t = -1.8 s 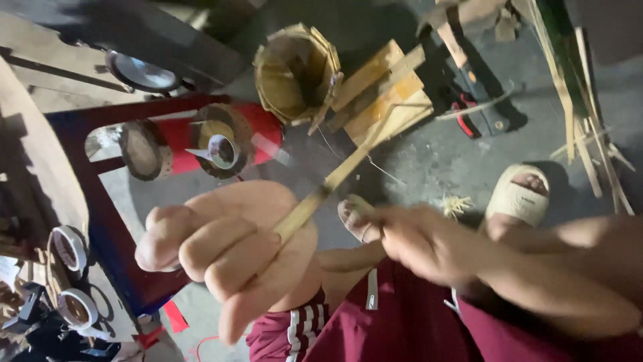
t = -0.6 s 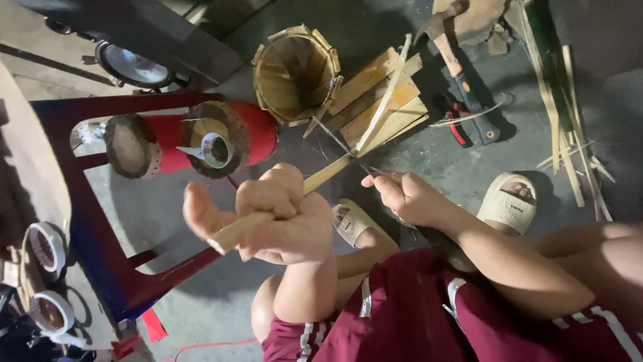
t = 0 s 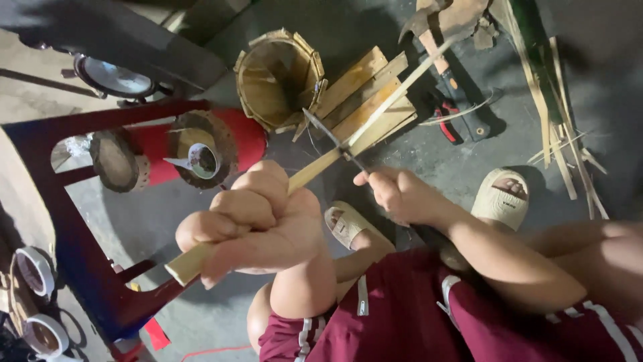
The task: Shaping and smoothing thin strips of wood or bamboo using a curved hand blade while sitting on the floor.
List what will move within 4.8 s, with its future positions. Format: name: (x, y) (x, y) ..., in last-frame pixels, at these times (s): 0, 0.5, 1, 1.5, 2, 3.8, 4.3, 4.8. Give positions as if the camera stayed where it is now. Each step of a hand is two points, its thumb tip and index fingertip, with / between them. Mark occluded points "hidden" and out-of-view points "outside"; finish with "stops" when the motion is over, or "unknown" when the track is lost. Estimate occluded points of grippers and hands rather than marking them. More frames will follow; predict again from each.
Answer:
long thin bamboo strip: (316, 168) (307, 165) (308, 161) (259, 177) (312, 203) (358, 192) (365, 173) (353, 190)
curved dark hand blade: (346, 153) (332, 161) (363, 147) (439, 126) (455, 176) (550, 161) (568, 178) (587, 195)
left hand: (204, 280)/(234, 232) (192, 274)/(220, 225) (198, 245)/(229, 213) (264, 178)/(276, 151) (202, 234)/(218, 209) (228, 182)/(252, 184) (207, 194)/(213, 156) (198, 203)/(197, 176)
right hand: (377, 181)/(359, 190) (370, 190)/(355, 194) (388, 170)/(374, 182) (464, 162)/(424, 162) (512, 228)/(459, 216) (633, 195)/(499, 198) unknown

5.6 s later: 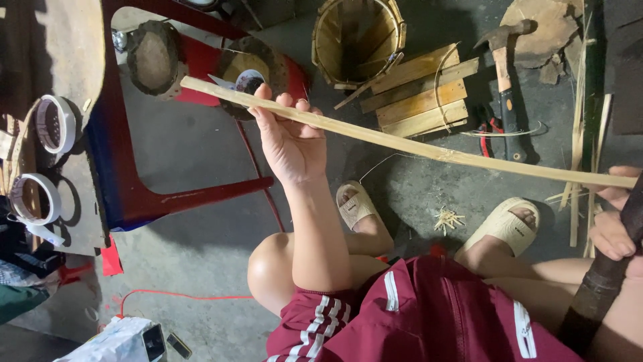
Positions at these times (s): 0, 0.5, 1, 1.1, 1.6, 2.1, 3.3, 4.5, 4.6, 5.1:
long thin bamboo strip: (414, 147) (418, 142) (428, 137) (429, 138) (428, 132) (427, 139) (398, 106) (430, 150) (424, 144) (465, 123)
curved dark hand blade: (634, 211) outside outside outside (641, 166) (620, 167) outside (471, 138) (467, 139) (443, 149)
left hand: (252, 112)/(260, 87) (249, 108)/(258, 80) (262, 103)/(268, 73) (265, 102)/(268, 73) (268, 105)/(272, 89) (250, 116)/(252, 86) (396, 103)/(409, 79) (380, 173)/(379, 153) (341, 193)/(381, 187) (434, 171)/(403, 159)
right hand: (642, 209)/(617, 163) (642, 191)/(610, 165) outside/(623, 166) (639, 200)/(621, 167) outside/(608, 164) outside/(588, 172) outside (485, 172)/(457, 175) (481, 171)/(454, 175) (482, 198)/(443, 211)

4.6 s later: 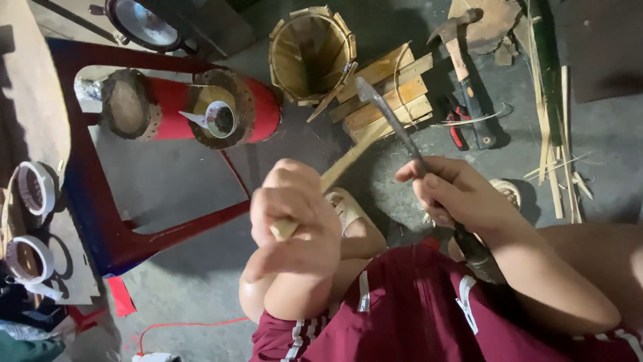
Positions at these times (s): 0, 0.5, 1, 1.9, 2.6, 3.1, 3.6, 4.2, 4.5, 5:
long thin bamboo strip: (334, 173) (354, 155) (359, 153) (355, 153) (349, 151) (341, 152) (336, 142) (309, 114) (348, 96) (351, 101)
curved dark hand blade: (410, 146) (379, 163) (334, 190) (356, 168) (365, 166) (362, 170) (361, 148) (367, 136) (389, 130) (387, 134)
left hand: (254, 235)/(305, 217) (311, 214)/(312, 192) (297, 240)/(310, 205) (290, 206)/(303, 182) (282, 192)/(293, 179) (267, 195)/(283, 170) (296, 161)/(245, 130) (332, 99)/(331, 111) (314, 89)/(321, 99) (318, 99)/(321, 113)
right hand: (426, 175)/(405, 181) (418, 206)/(390, 221) (387, 240)/(364, 255) (385, 203)/(370, 224) (385, 191)/(373, 211) (385, 197)/(374, 208) (378, 174)/(373, 182) (387, 162)/(381, 178) (397, 148)/(389, 167) (393, 148)/(388, 167)

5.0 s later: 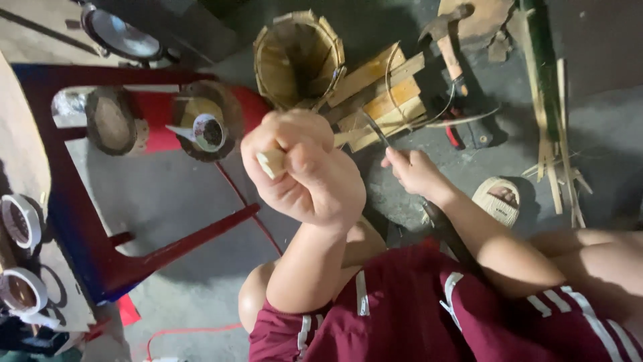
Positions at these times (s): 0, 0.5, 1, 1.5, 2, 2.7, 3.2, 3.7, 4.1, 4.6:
long thin bamboo strip: (339, 140) (326, 139) (259, 190) (309, 243) (364, 268) (386, 258) (388, 261) (392, 258) (398, 259) (396, 263)
curved dark hand blade: (383, 139) (380, 139) (373, 134) (467, 183) (454, 279) (393, 291) (393, 292) (393, 292) (410, 278) (414, 295)
left hand: (302, 140)/(307, 153) (278, 145)/(286, 171) (248, 224)/(298, 186) (294, 252)/(336, 231) (362, 282)/(377, 257) (396, 284)/(412, 256) (398, 285)/(411, 260) (399, 277)/(409, 253) (401, 275)/(409, 247) (398, 281)/(408, 247)
right hand: (389, 153)/(384, 172) (387, 149)/(380, 170) (393, 166)/(383, 175) (504, 229)/(434, 220) outside/(413, 249) outside/(396, 277) outside/(395, 277) outside/(391, 276) outside/(413, 284) outside/(404, 278)

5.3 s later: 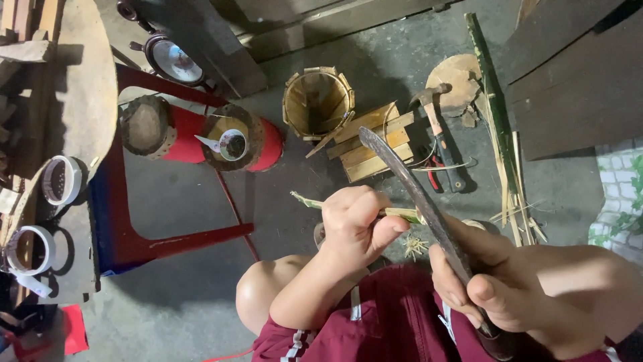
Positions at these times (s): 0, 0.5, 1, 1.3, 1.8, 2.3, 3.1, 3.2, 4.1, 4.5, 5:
long thin bamboo strip: (390, 212) (392, 214) (396, 216) (396, 221) (395, 224) (399, 192) (416, 186) (416, 182) (416, 171) (416, 180) (417, 181)
curved dark hand blade: (429, 211) (427, 215) (424, 216) (422, 220) (419, 223) (430, 199) (453, 184) (450, 180) (469, 174) (454, 183) (455, 185)
left hand: (411, 221)/(387, 214) (411, 225)/(391, 218) (409, 224)/(393, 222) (410, 229)/(397, 222) (407, 231)/(394, 224) (407, 202)/(395, 198) (423, 187)/(418, 188) (423, 185)/(421, 184) (423, 180)/(412, 182) (423, 182)/(411, 187) (422, 182)/(416, 187)
right hand: (478, 282)/(423, 213) (473, 284)/(423, 219) (472, 279)/(417, 226) (472, 281)/(422, 236) (470, 284)/(415, 240) (465, 232)/(415, 218) (500, 239)/(448, 238) (500, 237)/(451, 238) (501, 238)/(440, 192) (500, 236)/(449, 222) (501, 237)/(448, 222)

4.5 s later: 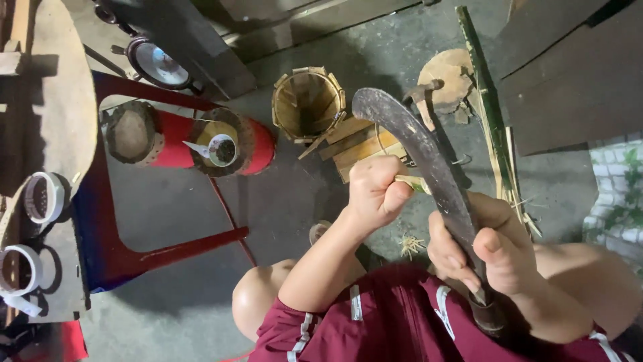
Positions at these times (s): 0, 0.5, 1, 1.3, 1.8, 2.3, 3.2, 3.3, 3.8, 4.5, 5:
long thin bamboo strip: (406, 180) (407, 181) (415, 189) (418, 196) (418, 196) (431, 199) (403, 176) (400, 169) (303, 160) (364, 186) (398, 208)
curved dark hand blade: (442, 183) (443, 185) (439, 194) (441, 198) (440, 197) (462, 190) (500, 179) (550, 170) (558, 159) (476, 188) (404, 213)
left hand: (412, 183)/(402, 187) (412, 183)/(407, 187) (413, 185)/(414, 198) (414, 191)/(418, 202) (414, 194)/(412, 204) (423, 191)/(437, 190) (372, 171)/(374, 154) (359, 162)/(362, 145) (281, 179)/(278, 180) (317, 214)/(323, 202) (351, 225)/(356, 219)
right hand: (487, 236)/(438, 222) (488, 236)/(437, 223) (481, 244)/(430, 227) (482, 246)/(432, 236) (480, 247)/(428, 226) (511, 253)/(453, 236) (540, 243)/(482, 186) (553, 248)/(496, 171) (585, 228)/(507, 149) (495, 231)/(433, 202) (417, 255)/(393, 225)

